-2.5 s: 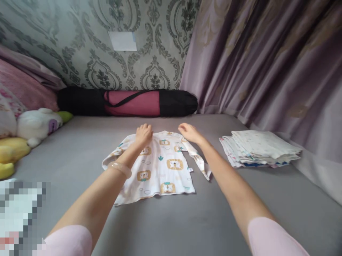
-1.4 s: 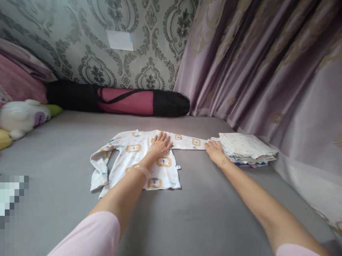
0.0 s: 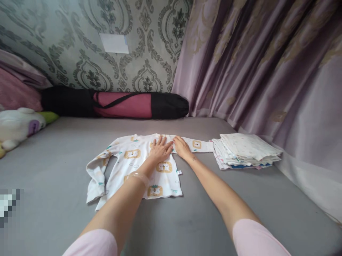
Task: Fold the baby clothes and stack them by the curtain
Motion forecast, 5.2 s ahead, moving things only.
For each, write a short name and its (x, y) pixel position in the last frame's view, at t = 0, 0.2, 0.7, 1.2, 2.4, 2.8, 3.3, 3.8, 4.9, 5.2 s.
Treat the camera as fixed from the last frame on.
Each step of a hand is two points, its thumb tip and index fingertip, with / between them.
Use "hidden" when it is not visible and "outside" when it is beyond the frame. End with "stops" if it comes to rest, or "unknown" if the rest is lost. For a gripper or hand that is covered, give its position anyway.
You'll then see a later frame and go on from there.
left hand: (172, 148)/(172, 142) (172, 148)/(172, 142) (173, 147)/(172, 141) (114, 159)/(112, 149) (59, 164)/(74, 158) (54, 152)/(50, 154) (56, 148)/(51, 148) (56, 149)/(50, 148) (88, 155)/(91, 157) (82, 158)/(87, 160)
right hand: (175, 142)/(172, 141) (178, 144)/(176, 139) (195, 145)/(196, 140) (178, 141)/(178, 136) unknown

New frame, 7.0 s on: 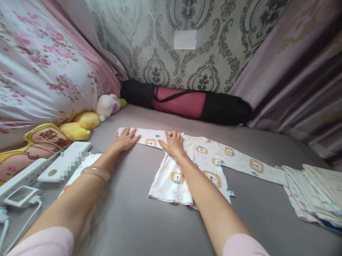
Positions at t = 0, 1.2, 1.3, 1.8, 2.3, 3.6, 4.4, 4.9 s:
white lion-print baby shirt: (190, 168) (193, 174) (193, 174) (195, 174) (192, 173) (190, 170) (193, 172) (192, 173)
left hand: (140, 136)/(136, 129) (160, 182)/(150, 184) (161, 185)/(151, 186) (157, 182)/(151, 176) (156, 182)/(153, 176) (237, 211)/(230, 187) outside/(262, 250) (190, 164)/(188, 171)
right hand: (160, 140)/(166, 132) (228, 204)/(232, 212) (229, 207)/(231, 213) (234, 209)/(234, 205) (235, 205)/(233, 207) (237, 164)/(228, 159) (206, 171)/(207, 158) (206, 173)/(206, 159)

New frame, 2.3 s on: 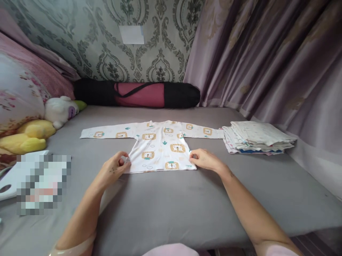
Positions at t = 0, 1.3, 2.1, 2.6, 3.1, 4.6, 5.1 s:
left hand: (131, 161)/(128, 159) (194, 160)/(190, 148) (213, 195)/(209, 176) (153, 137)/(154, 143) (132, 136)/(130, 139) (132, 136)/(135, 134) unknown
right hand: (192, 157)/(191, 159) (193, 132)/(188, 131) (172, 143)/(173, 135) (172, 145)/(173, 136) (144, 138)/(141, 137) (134, 150)/(138, 138) (130, 157)/(133, 146)

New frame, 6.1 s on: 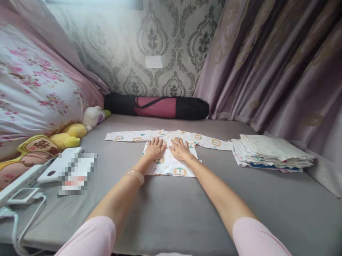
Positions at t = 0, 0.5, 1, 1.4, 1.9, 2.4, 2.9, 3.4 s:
left hand: (164, 147)/(164, 141) (159, 173)/(162, 162) (165, 161)/(165, 153) (154, 169)/(157, 159) (140, 178)/(145, 165) (136, 175)/(142, 168) (139, 175)/(141, 167) (139, 174)/(141, 167)
right hand: (170, 148)/(171, 141) (175, 185)/(170, 171) (168, 159)/(166, 152) (182, 174)/(178, 163) (208, 189)/(199, 177) (228, 145)/(224, 143) (224, 145)/(223, 142) (219, 128)/(221, 128)

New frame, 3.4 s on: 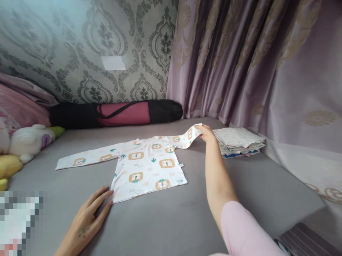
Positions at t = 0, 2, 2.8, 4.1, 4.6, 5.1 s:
white lion-print baby shirt: (147, 164) (149, 168) stops
right hand: (193, 127)/(195, 126) (170, 119)/(169, 118) (153, 123)/(151, 124) (154, 139)/(161, 134) (157, 137)/(162, 135) (157, 139)/(162, 135)

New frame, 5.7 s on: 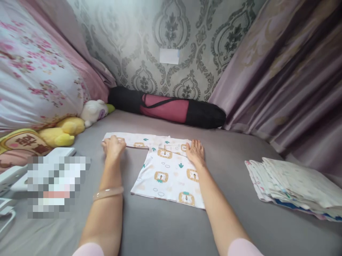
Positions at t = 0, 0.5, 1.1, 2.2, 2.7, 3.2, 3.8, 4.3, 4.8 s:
left hand: (123, 139)/(117, 138) (117, 140)/(105, 144) (117, 141)/(110, 143) (160, 137)/(159, 134) (159, 149)/(160, 143) (157, 154)/(154, 147) (158, 139)/(157, 140) (159, 140)/(157, 141) (154, 139)/(154, 139)
right hand: (188, 143)/(194, 140) (180, 143)/(187, 137) (158, 146)/(164, 139) (201, 141)/(188, 138) (196, 140)/(192, 139) (201, 151)/(202, 145) (199, 152)/(200, 145) (199, 152)/(198, 144) (198, 149)/(198, 143)

